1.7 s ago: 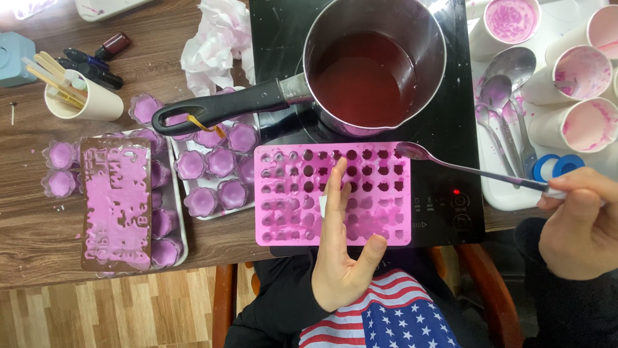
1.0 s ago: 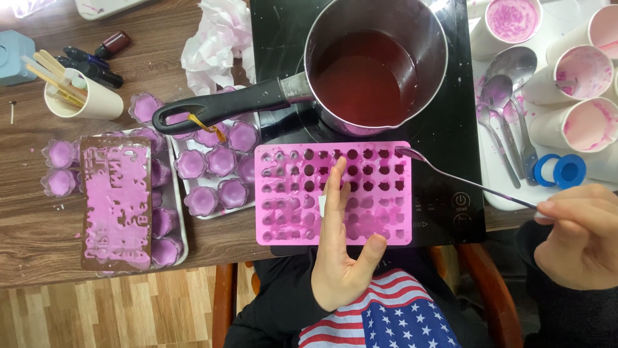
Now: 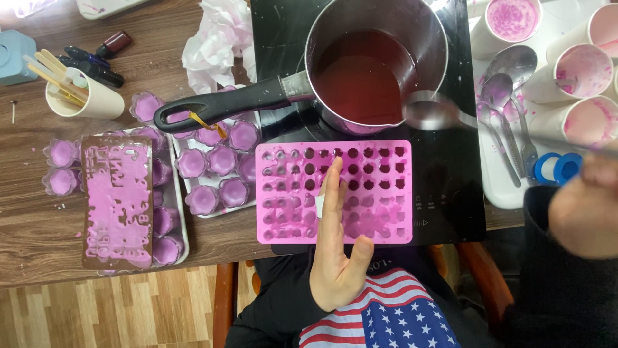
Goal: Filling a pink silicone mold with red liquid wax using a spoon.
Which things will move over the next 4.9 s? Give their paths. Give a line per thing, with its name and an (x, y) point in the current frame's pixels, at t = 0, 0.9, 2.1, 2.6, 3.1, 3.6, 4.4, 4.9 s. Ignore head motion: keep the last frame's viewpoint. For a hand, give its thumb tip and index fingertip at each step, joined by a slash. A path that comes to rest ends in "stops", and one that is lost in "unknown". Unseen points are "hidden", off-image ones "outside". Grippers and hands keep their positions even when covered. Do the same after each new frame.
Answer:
long-handled metal spoon: (507, 130) (409, 84) (439, 75) (476, 123) (477, 157) (464, 165) (415, 165) (434, 160)
left hand: (369, 235)/(333, 169) (352, 237)/(318, 169) (263, 230)/(224, 173) (292, 232)/(262, 169) (291, 227)/(256, 165) (281, 225)/(244, 165) (239, 215)/(206, 173) (250, 216)/(222, 171)
right hand: outside/(603, 152) (472, 49)/(453, 63) (539, 68)/(516, 82) (585, 103)/(559, 125) (579, 144)/(554, 162) (558, 148)/(535, 165) (494, 145)/(475, 163) (517, 143)/(497, 162)

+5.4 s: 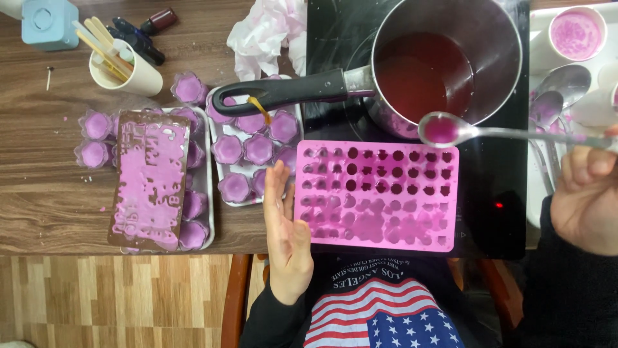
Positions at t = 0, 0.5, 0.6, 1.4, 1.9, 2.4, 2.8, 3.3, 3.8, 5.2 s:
long-handled metal spoon: (517, 134) (502, 86) (500, 88) (446, 103) (458, 103) stops
left hand: (302, 217)/(268, 167) (300, 217)/(267, 168) (301, 212)/(269, 166) (301, 210)/(268, 163) (305, 209)/(271, 168) (302, 208)/(286, 178) (294, 206)/(288, 181) (298, 199)/(293, 178) (297, 196)/(297, 187) (292, 194)/(295, 195)
right hand: outside/(609, 151) outside/(588, 111) (611, 112)/(576, 116) (480, 138)/(482, 123) (535, 160)/(555, 141) (496, 192)/(486, 180) (481, 195)/(470, 182) (474, 195)/(467, 177) (466, 193)/(465, 169) (463, 197)/(475, 188)

